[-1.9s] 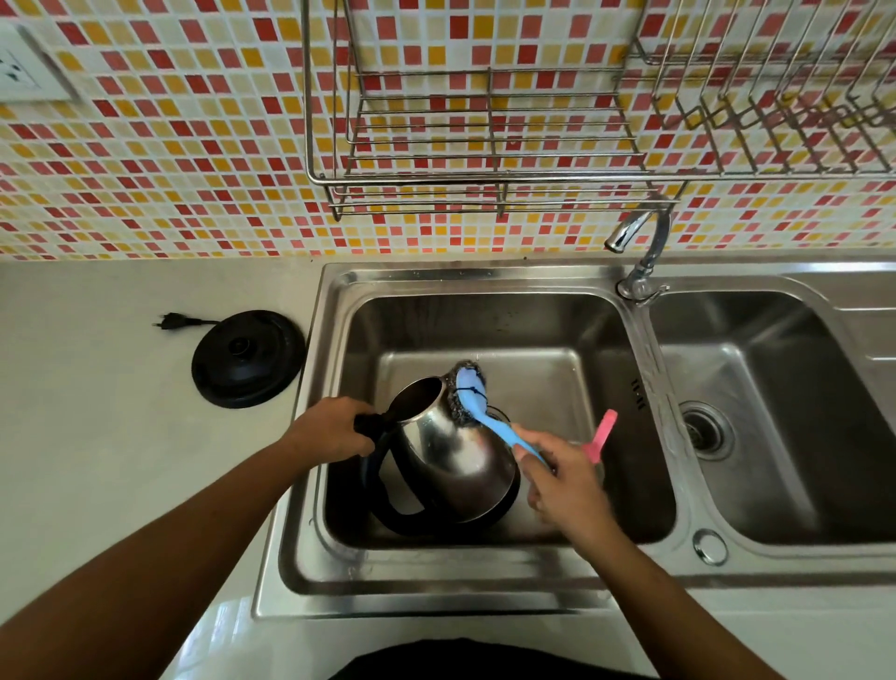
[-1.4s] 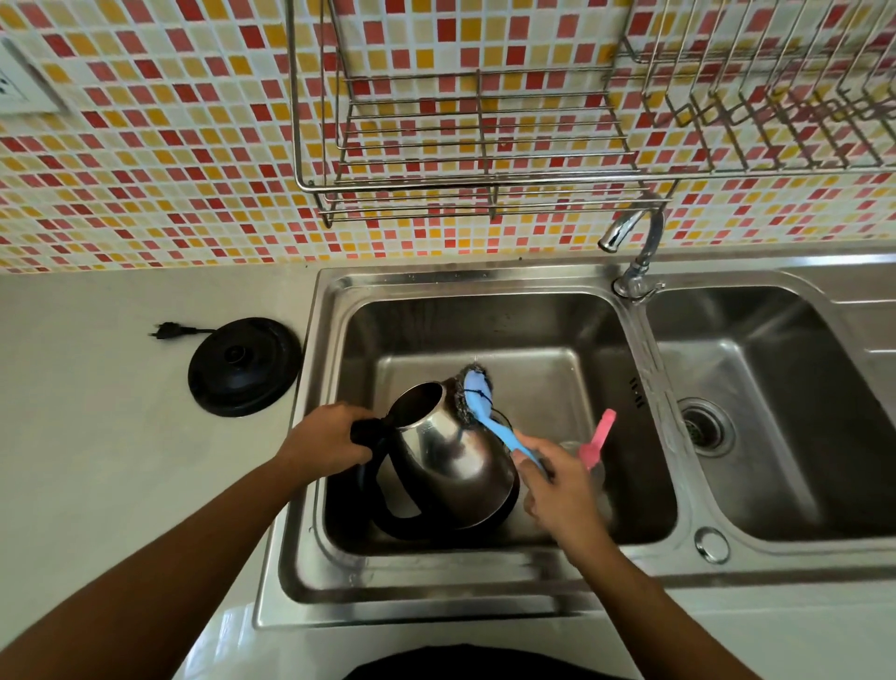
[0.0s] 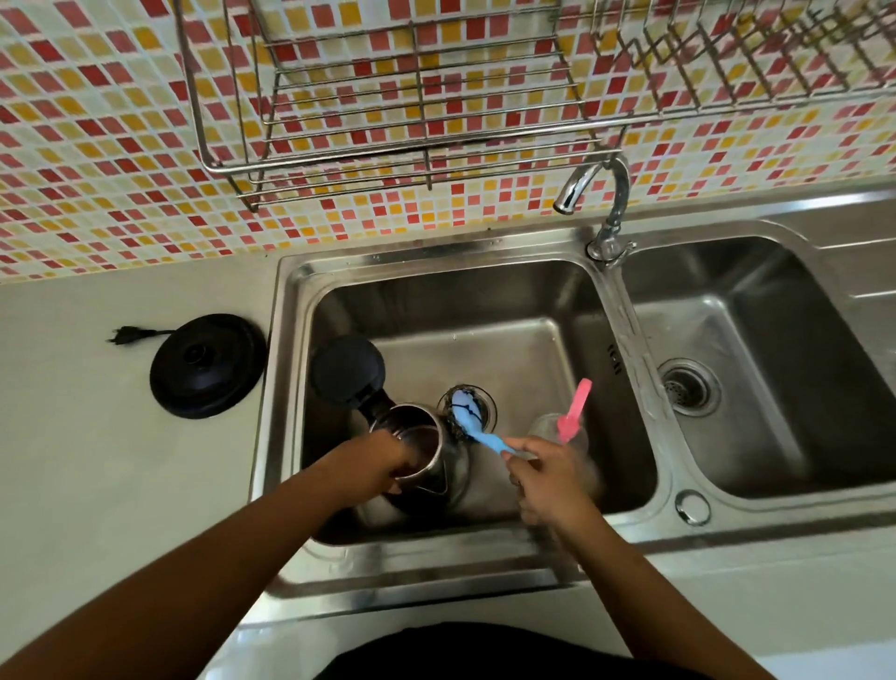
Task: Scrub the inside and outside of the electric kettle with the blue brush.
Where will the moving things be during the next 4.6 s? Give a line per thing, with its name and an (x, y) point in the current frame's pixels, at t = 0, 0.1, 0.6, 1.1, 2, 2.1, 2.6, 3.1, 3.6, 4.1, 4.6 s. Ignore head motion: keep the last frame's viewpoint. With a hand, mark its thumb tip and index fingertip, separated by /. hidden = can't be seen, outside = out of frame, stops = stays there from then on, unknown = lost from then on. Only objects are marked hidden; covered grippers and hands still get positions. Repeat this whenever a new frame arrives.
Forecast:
stainless steel electric kettle: (416, 456) (411, 460) (409, 457) (396, 465) (370, 480) (374, 476) (406, 476) (403, 469) (415, 433) (422, 447) (434, 441)
blue dish brush: (484, 435) (487, 457) (492, 497) (478, 458) (455, 460) (447, 447) (456, 446) (457, 477) (507, 423) (510, 417) (514, 437)
left hand: (393, 490)/(411, 466) (396, 490)/(417, 451) (441, 429)/(441, 430) (398, 474)/(397, 473) (366, 489)/(370, 474) (368, 470)/(373, 455) (379, 438)/(377, 437) (394, 430)/(388, 418) (403, 418)/(408, 406) (447, 451)/(452, 432) (433, 405)/(428, 396)
right hand: (509, 459)/(498, 448) (517, 480)/(505, 471) (513, 499)/(497, 498) (498, 469)/(485, 461) (472, 476)/(462, 454) (466, 462)/(457, 440) (475, 483)/(462, 449) (483, 514)/(467, 481) (517, 442)/(513, 425) (519, 453)/(526, 436) (557, 307)/(567, 285)

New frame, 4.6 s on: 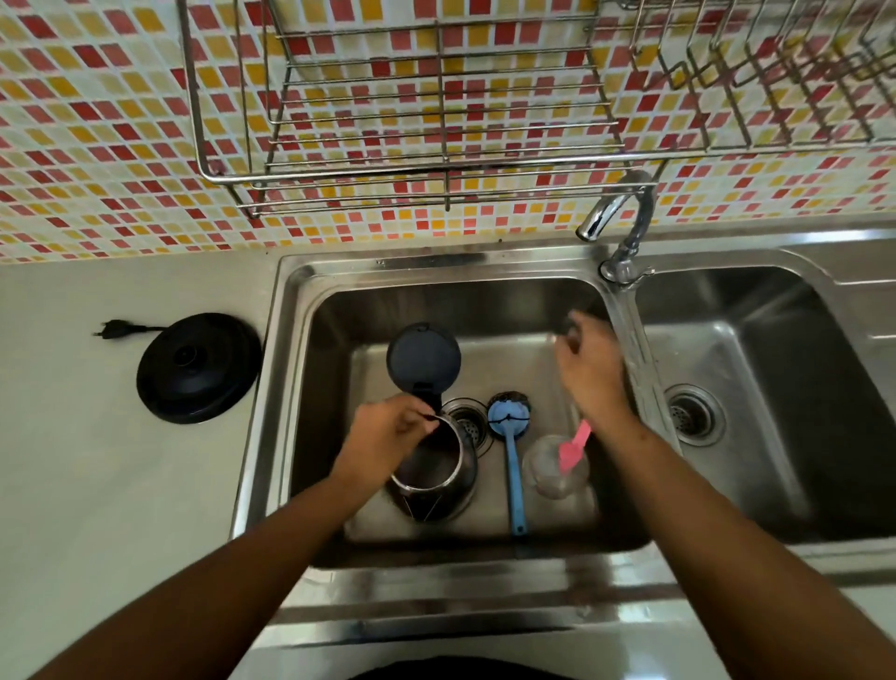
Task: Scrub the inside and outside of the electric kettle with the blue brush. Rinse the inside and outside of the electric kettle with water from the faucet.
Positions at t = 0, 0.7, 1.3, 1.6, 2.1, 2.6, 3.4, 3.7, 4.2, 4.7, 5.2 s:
stainless steel electric kettle: (431, 465) (426, 461) (418, 465) (418, 464) (480, 406) (532, 332) (551, 348) (556, 337) (579, 322) (527, 331) (526, 335)
left hand: (433, 427)/(428, 417) (430, 430)/(431, 393) (416, 433)/(423, 379) (389, 452)/(370, 395) (453, 391)/(424, 368) (515, 247)/(497, 299) (537, 322)/(518, 335) (543, 361)/(550, 303) (551, 324)/(540, 305) (444, 380)/(422, 332) (497, 311)/(459, 350)
right hand: (569, 332)/(580, 310) (574, 317)/(593, 283) (497, 401)/(492, 392) (432, 474)/(454, 437) (511, 349)/(508, 353) (542, 282)/(552, 253) (610, 273)/(557, 298) (591, 322)/(580, 307) (605, 347)/(604, 320) (583, 272)/(562, 277) (582, 287)/(582, 260)

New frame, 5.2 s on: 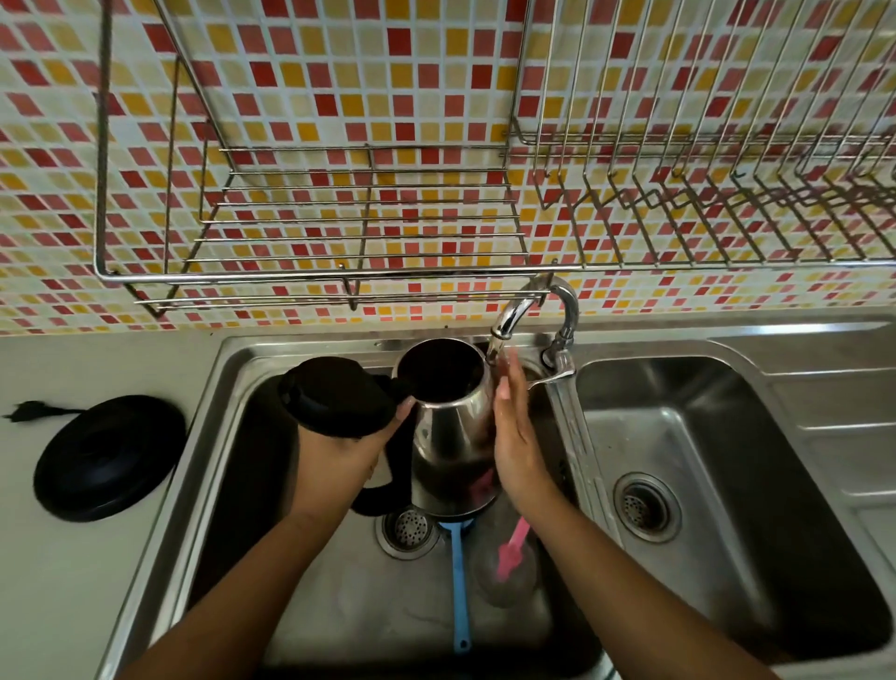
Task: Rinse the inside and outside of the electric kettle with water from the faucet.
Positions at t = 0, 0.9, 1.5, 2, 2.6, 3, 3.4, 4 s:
stainless steel electric kettle: (448, 428) (460, 429) (485, 447) (502, 442) (487, 429) (465, 425) (454, 411) (453, 432)
left hand: (409, 405)/(378, 444) (439, 406)/(417, 431) (464, 438)/(445, 436) (459, 470)/(440, 457) (443, 440)/(425, 449) (423, 436)/(411, 405) (416, 418)/(397, 395) (440, 415)/(416, 410)
right hand: (504, 379)/(510, 351) (507, 404)/(513, 378) (548, 363)/(504, 372) (488, 393)/(468, 392) (487, 369)/(471, 380) (486, 355)/(467, 369) (518, 346)/(486, 350) (509, 365)/(495, 370)

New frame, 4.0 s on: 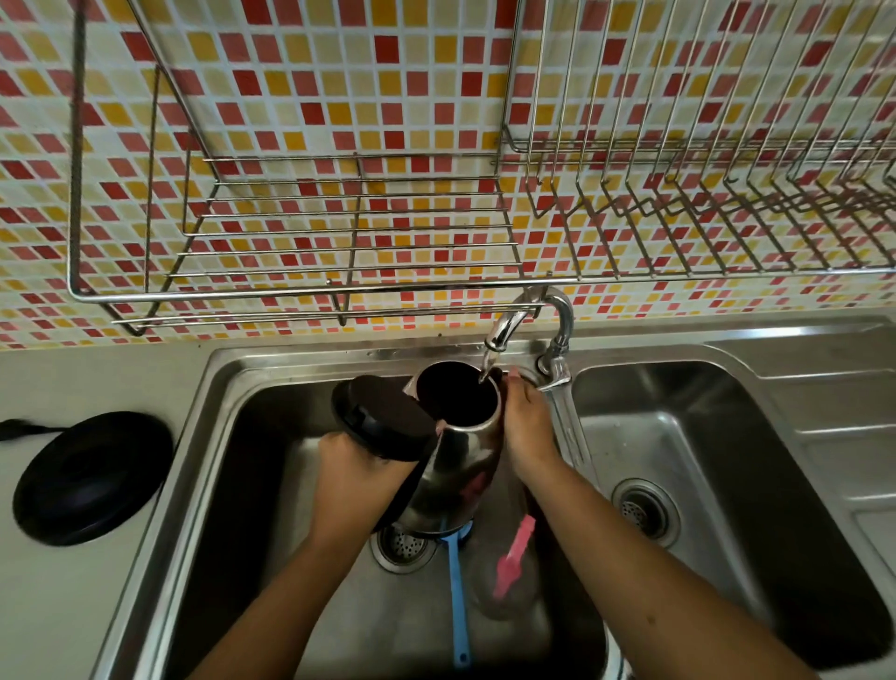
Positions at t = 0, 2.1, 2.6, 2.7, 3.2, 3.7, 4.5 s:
stainless steel electric kettle: (448, 446) (392, 496) (378, 521) (386, 532) (380, 621) (387, 566) (261, 556)
right hand: (504, 375)/(490, 379) (460, 436)/(466, 422) (456, 472)/(453, 452) (461, 475)/(453, 450) (509, 484)/(523, 450) (562, 504)/(590, 473) (561, 502)/(590, 472)

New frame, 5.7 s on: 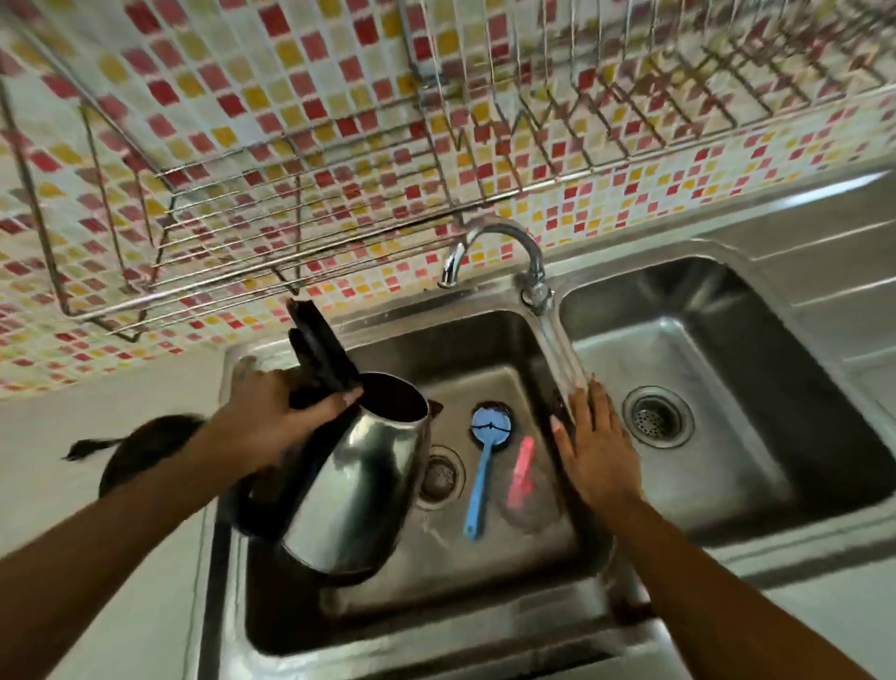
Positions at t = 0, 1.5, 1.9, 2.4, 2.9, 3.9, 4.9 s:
stainless steel electric kettle: (353, 477) (405, 361) (425, 377) (418, 383) (431, 384) (435, 387) (418, 390)
left hand: (358, 391)/(325, 429) (335, 315)/(352, 363) (364, 336)/(363, 376) (386, 397)/(372, 387) (395, 394)/(364, 373) (430, 438)/(441, 402) (420, 426)/(418, 395)
right hand: (554, 421)/(579, 388) (403, 367)/(402, 311) (437, 281)/(441, 283) (434, 301)/(432, 302) (467, 359)/(452, 354) (454, 349)/(429, 336) (427, 378)/(435, 327)

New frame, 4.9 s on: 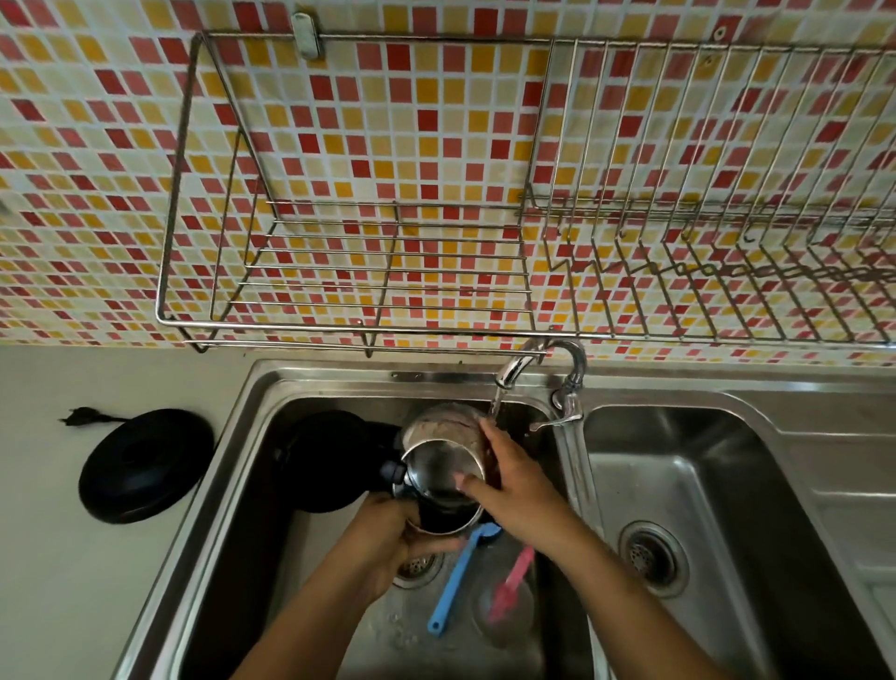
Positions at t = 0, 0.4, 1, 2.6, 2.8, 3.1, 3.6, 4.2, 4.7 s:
stainless steel electric kettle: (441, 474) (473, 463) (458, 474) (401, 520) (365, 528) (395, 608) (434, 603) (282, 628) (314, 607)
left hand: (434, 513)/(438, 478) (404, 469)/(375, 433) (428, 497)/(418, 451) unknown
right hand: (456, 466)/(473, 413) (510, 416)/(496, 399) (514, 377)/(503, 404) (457, 488)/(464, 468) (435, 511)/(439, 493) (481, 517)/(473, 515) (519, 501)/(508, 509) (559, 577)/(598, 537) (555, 578)/(599, 539)

